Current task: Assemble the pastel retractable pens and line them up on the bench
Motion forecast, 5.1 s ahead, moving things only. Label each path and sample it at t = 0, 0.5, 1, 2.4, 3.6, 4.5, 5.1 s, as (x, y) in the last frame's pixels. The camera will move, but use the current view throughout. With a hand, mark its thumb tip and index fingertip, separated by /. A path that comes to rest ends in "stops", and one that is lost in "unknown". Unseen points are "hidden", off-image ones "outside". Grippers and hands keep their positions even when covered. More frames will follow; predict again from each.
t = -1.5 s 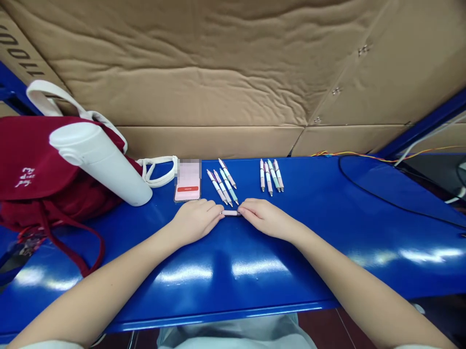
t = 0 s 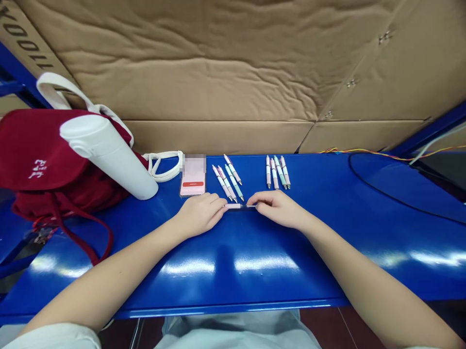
right hand: (258, 205)/(248, 209) (265, 202)/(261, 202) (251, 214)/(244, 215) (252, 207)/(249, 209) (246, 210)/(242, 212) (247, 200)/(244, 199) (242, 205)/(238, 204)

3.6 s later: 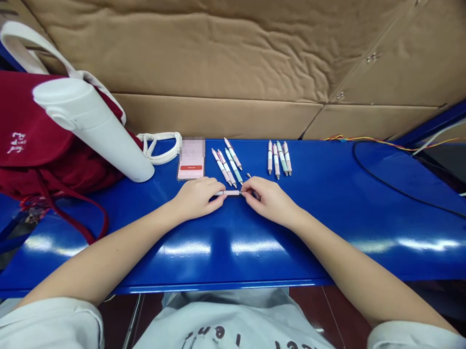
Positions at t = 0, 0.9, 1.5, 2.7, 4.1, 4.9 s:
pink pastel retractable pen: (226, 193) (224, 184) (226, 187) (229, 182) (232, 193) (233, 204)
left hand: (224, 195)/(224, 193) (221, 186)/(222, 183) (223, 190)/(223, 185) (225, 188)/(226, 184) (225, 192)/(226, 190) (226, 204)/(230, 197)
right hand: (247, 195)/(242, 197) (248, 185)/(245, 184) (243, 189)/(239, 189) (246, 191)/(242, 177) (249, 185)/(247, 188) (250, 205)/(249, 211)

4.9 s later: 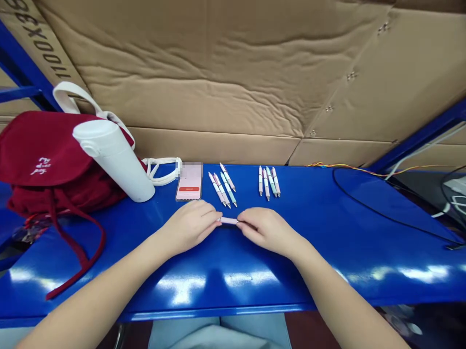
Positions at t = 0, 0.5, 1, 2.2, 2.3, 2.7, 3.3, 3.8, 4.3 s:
pink pastel retractable pen: (224, 220) (255, 186) (252, 188) stops
pink pastel retractable pen: (227, 177) (227, 177) (225, 178) (220, 214) stops
left hand: (219, 222)/(223, 216) (206, 207)/(207, 204) (212, 218)/(210, 218) (216, 217)/(217, 212) (216, 217)/(218, 212) (216, 218)/(217, 219) (214, 218)/(216, 215) stops
right hand: (241, 223)/(241, 229) (266, 201)/(268, 209) (231, 184)/(235, 186) (232, 209)/(236, 224) (233, 211)/(236, 227) (231, 213)/(235, 226) (232, 216)/(231, 224) (233, 218)/(232, 218) (231, 218)/(230, 220)

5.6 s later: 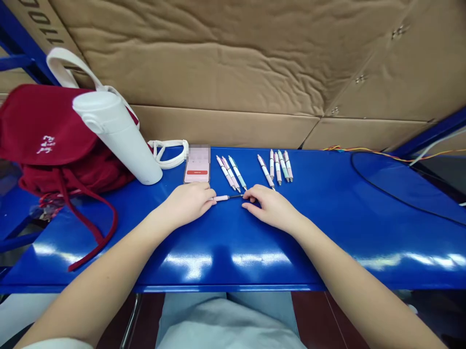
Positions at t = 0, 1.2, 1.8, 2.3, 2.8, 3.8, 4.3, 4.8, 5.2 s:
left hand: (215, 200)/(211, 201) (219, 200)/(220, 200) (219, 198)/(220, 195) (219, 200)/(219, 198) (216, 201)/(215, 199) (216, 200)/(217, 199) stops
right hand: (246, 203)/(245, 200) (259, 201)/(249, 203) (261, 188)/(265, 185) (246, 197)/(246, 198) (249, 204)/(248, 200) (246, 200)/(244, 201) (245, 201)/(243, 202) (247, 202)/(243, 192) (254, 204)/(251, 206)

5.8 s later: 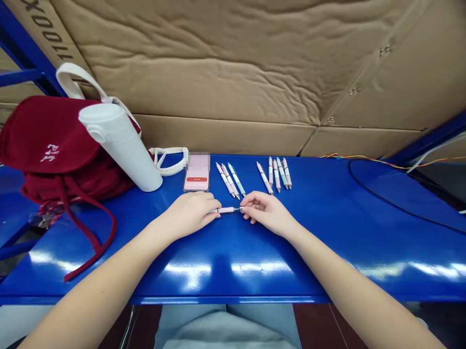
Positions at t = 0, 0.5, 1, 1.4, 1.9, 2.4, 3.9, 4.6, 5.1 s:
pink pastel retractable pen: (221, 210) (222, 210) (225, 210) (225, 209) (225, 212) (225, 209) (255, 177) (251, 178) (251, 178)
mint green retractable pen: (237, 179) (237, 179) (237, 179) (237, 179) (237, 179) (237, 179) (237, 179) (226, 209) (226, 214)
left hand: (220, 213)/(218, 212) (220, 212)/(219, 210) (222, 212)/(220, 210) (223, 212)/(220, 210) (224, 213)/(221, 212) (222, 211)/(221, 210) (224, 214)/(227, 203) (225, 212)/(225, 208) (228, 216)/(228, 215)
right hand: (241, 210)/(243, 207) (242, 211)/(242, 209) (241, 207)/(240, 213) (241, 212)/(242, 212) (240, 215)/(241, 222) (241, 217)/(240, 212) (249, 194)/(253, 195) (237, 210)/(235, 216) (238, 216)/(237, 220)

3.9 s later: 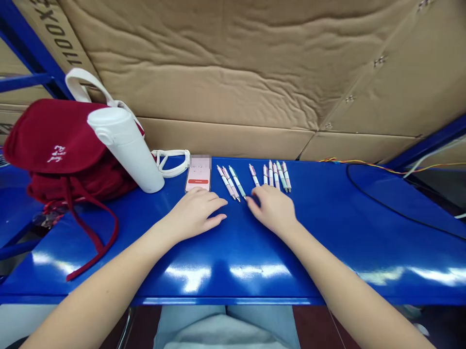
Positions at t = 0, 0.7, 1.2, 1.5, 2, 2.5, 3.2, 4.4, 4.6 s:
mint green retractable pen: (237, 182) (226, 210) (228, 215) (228, 213) (227, 214) (227, 213) (221, 212) (227, 212) (227, 212)
left hand: (225, 215)/(228, 204) (226, 213)/(226, 210) (229, 217)/(229, 217) (228, 216)/(229, 215) (227, 216)/(226, 215) (227, 215)/(227, 215) (223, 212)/(220, 211) (231, 221)/(225, 222) (230, 220)/(225, 221)
right hand: (250, 196)/(254, 197) (238, 212)/(236, 217) (239, 218)/(238, 222) (240, 215)/(239, 215) (238, 216)/(239, 219) (238, 218)/(238, 218) (249, 212)/(245, 212) (240, 225)/(236, 218) (236, 221)/(234, 222)

